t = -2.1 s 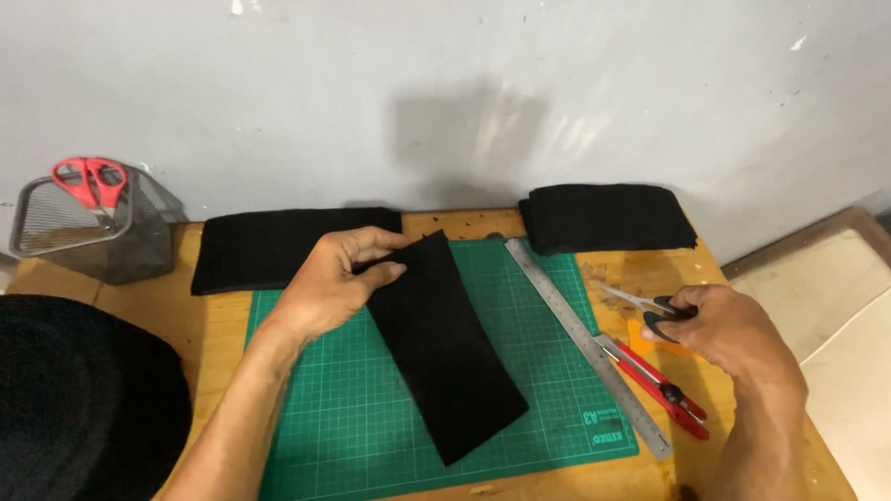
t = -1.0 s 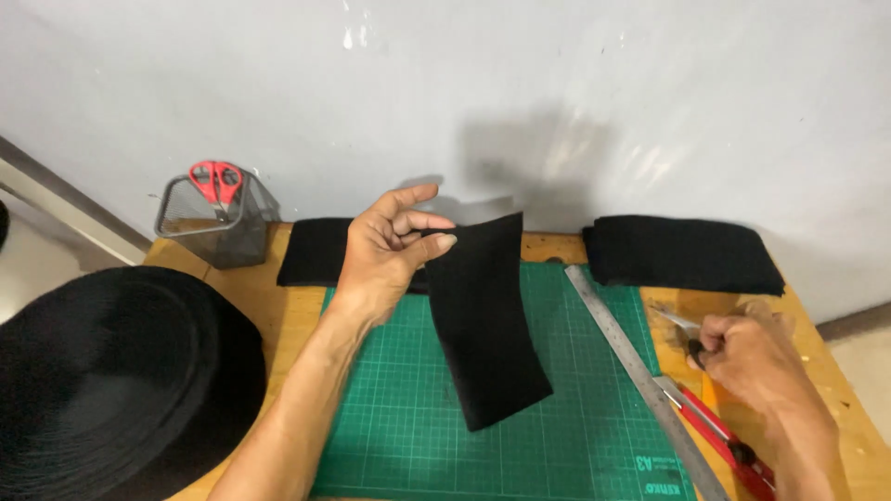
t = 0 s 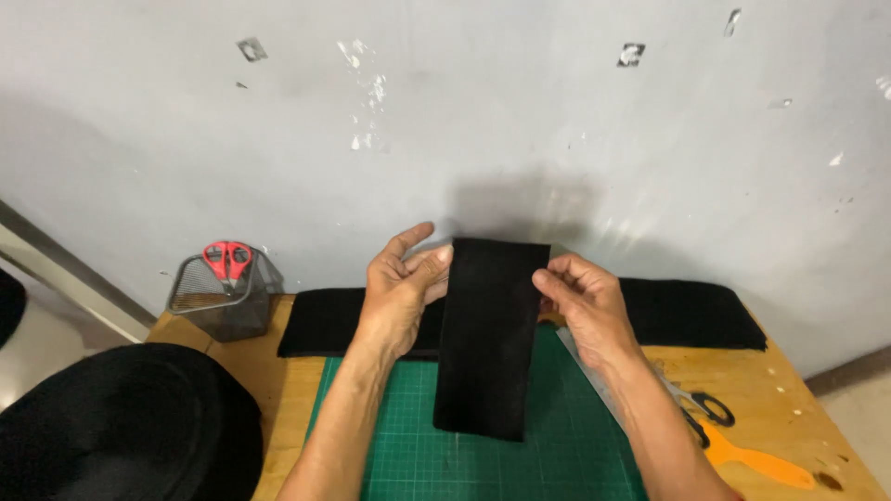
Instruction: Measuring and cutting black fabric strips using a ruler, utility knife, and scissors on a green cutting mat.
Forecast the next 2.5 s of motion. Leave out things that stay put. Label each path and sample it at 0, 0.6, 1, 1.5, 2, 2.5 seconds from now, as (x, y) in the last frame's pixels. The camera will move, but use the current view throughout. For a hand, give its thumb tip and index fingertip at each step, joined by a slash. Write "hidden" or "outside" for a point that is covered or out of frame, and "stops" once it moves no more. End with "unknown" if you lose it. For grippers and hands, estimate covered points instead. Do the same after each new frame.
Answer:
black fabric strip: (489, 338) (497, 367) (492, 358) (492, 357) (491, 357) (503, 337)
left hand: (449, 259)/(428, 233) (463, 299)/(454, 282) (454, 292)/(442, 277) (455, 291)/(440, 273) (456, 292)/(441, 274) (503, 296)/(490, 283)
right hand: (533, 277)/(537, 279) (526, 301)/(529, 297) (525, 301)/(532, 285) (526, 302)/(534, 285) (530, 292)/(534, 283) (522, 277)/(525, 266)

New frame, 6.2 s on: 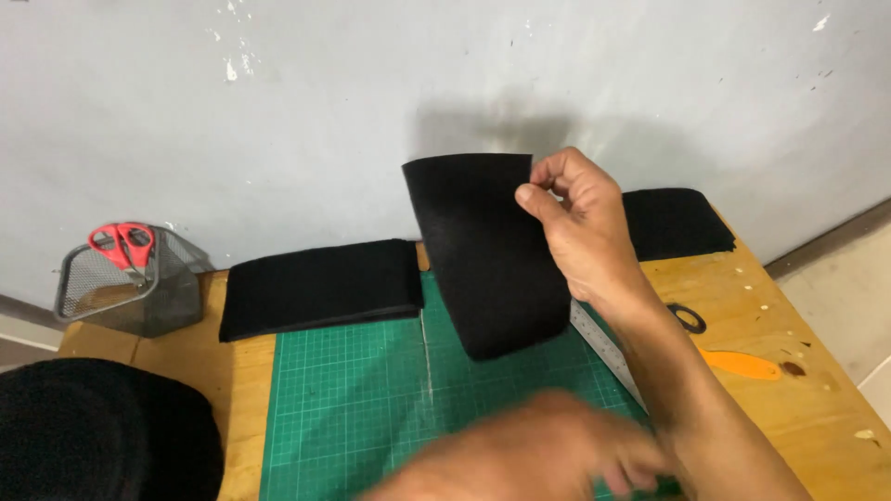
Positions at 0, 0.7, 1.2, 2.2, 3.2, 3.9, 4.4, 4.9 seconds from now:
black fabric strip: (487, 253) (472, 228) (470, 222) (467, 269) (486, 363) (462, 362) (462, 370) (460, 361)
orange plastic scraper: (735, 363) (735, 363) (735, 363) (735, 363) (704, 357) (725, 378) (831, 382) (791, 298)
left hand: (655, 495)/(663, 428) (435, 217)/(393, 259) (434, 238)/(439, 227) (420, 238)/(411, 215) (428, 334)/(414, 293) (397, 332)/(397, 291) (393, 346)/(378, 316) (390, 343)/(372, 316)
right hand: (524, 190)/(534, 189) (518, 212)/(521, 180) (512, 216)/(517, 206) (499, 246)/(503, 244) (710, 372)/(704, 361) (749, 393)/(753, 385) (839, 373)/(845, 363) (792, 316)/(801, 291)

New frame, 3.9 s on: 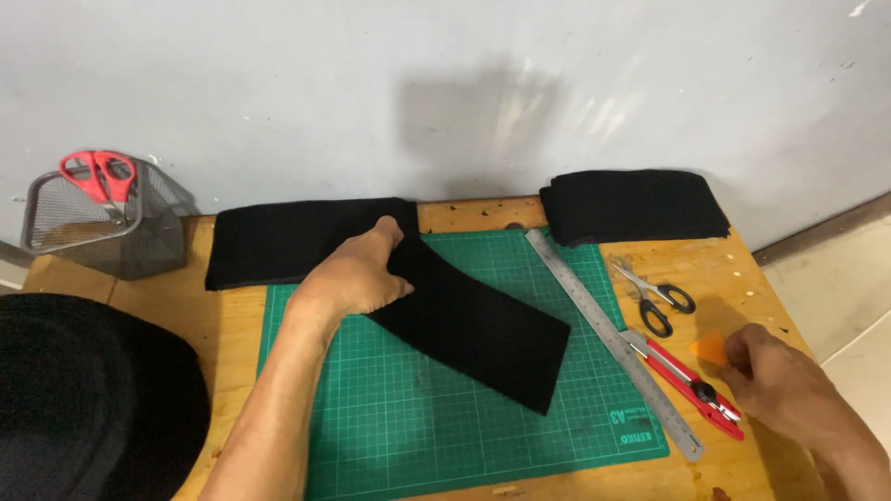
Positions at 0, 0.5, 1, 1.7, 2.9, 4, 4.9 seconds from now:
black fabric strip: (466, 323) (466, 331) (463, 322) (456, 323) (423, 305) (474, 336) (469, 293)
orange plastic scraper: (716, 352) (806, 362) (790, 280) (512, 319) (428, 340) (656, 333) (539, 353)
left hand: (403, 289)/(403, 249) (396, 304)/(383, 272) (392, 301)/(376, 272) (388, 305)/(384, 267) (388, 304)/(379, 281) (468, 321)/(455, 295) (444, 255)/(419, 183)
right hand: (730, 369)/(734, 362) (809, 355)/(815, 347) (778, 299)/(790, 276) (539, 337)/(549, 346) (473, 341)/(468, 359) (661, 358)/(647, 333) (598, 372)/(541, 357)

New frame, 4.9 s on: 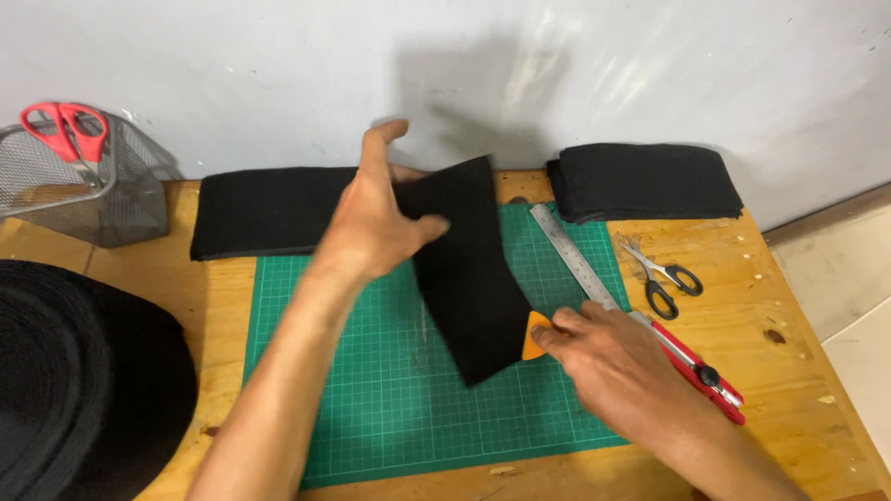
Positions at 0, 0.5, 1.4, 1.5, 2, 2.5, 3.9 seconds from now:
black fabric strip: (466, 271) (449, 320) (442, 330) (440, 330) (453, 313) (442, 299) (475, 283)
orange plastic scraper: (537, 335) (451, 271) (413, 277) (401, 280) (545, 345) (466, 331) hidden
left hand: (441, 231)/(416, 151) (394, 290)/(386, 243) (394, 286)/(376, 235) (395, 287)/(375, 234) (391, 280)/(380, 259) (387, 283)/(376, 265) (417, 230)/(444, 197)
right hand: (597, 355)/(538, 338) (502, 293)/(479, 287) (456, 280)/(454, 289) (431, 273)/(440, 294) (612, 351)/(579, 363) (489, 358)/(504, 392) (573, 281)/(573, 259)

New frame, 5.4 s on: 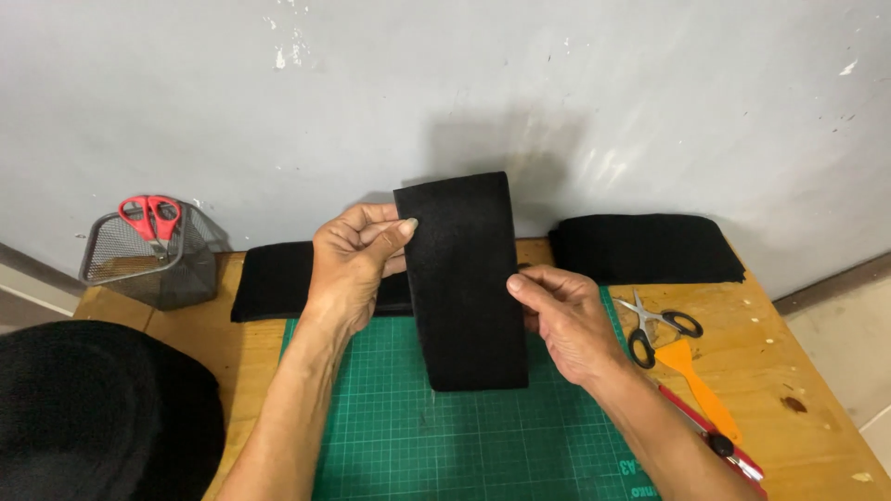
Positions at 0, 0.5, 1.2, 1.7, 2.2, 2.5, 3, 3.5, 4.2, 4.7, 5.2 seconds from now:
black fabric strip: (464, 283) (480, 261) (477, 265) (466, 263) (491, 250) (487, 251) (469, 235) (474, 243) (472, 244) (457, 219) (446, 287)
left hand: (410, 228)/(405, 216) (429, 235)/(435, 219) (431, 248)/(425, 225) (420, 240)/(410, 220) (445, 273)/(448, 249) (443, 278)/(443, 251) (423, 268)/(420, 248) (428, 273)/(425, 252) (428, 274)/(424, 255) (417, 251)/(413, 239) (256, 209)/(399, 217)
right hand: (510, 280)/(508, 281) (522, 267)/(525, 274) (522, 270)/(522, 272) (515, 280)/(515, 265) (533, 267)/(538, 254) (535, 269)/(537, 254) (517, 284)/(519, 255) (515, 287)/(517, 260) (512, 288)/(514, 264) (512, 290)/(514, 270) (532, 288)/(514, 278)

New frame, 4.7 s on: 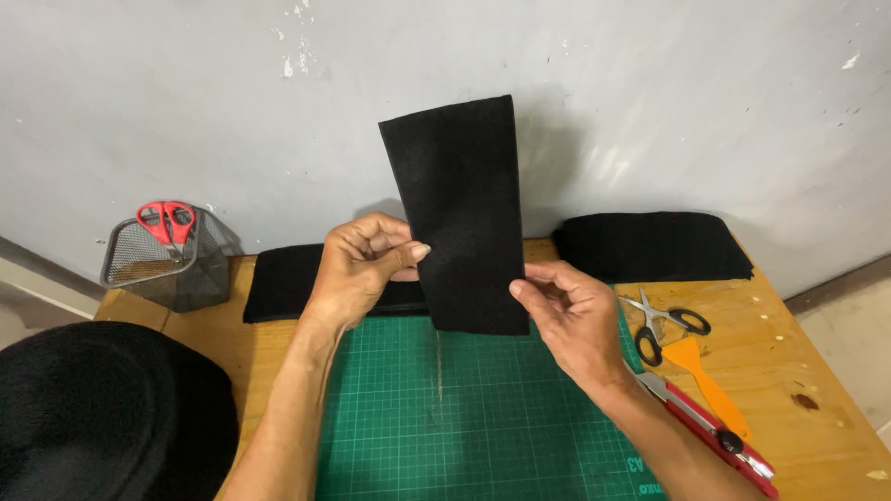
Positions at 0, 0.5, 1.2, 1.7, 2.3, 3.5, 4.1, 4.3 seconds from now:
black fabric strip: (462, 218) (451, 285) (489, 319) (512, 268) (507, 273) (493, 279) (511, 270) (520, 274)
left hand: (423, 250)/(419, 239) (268, 210)/(405, 218) (494, 321)/(508, 295) (465, 250)/(477, 221) (459, 270)/(460, 247) (440, 265)/(437, 246) (459, 266)/(460, 248) (475, 293)/(481, 266)
right hand: (517, 288)/(518, 268) (536, 285)/(518, 276) (554, 269)/(566, 224) (539, 269)/(543, 240) (539, 268)/(545, 240) (546, 271)/(543, 251) (554, 262)/(555, 247) (565, 256)/(566, 241)

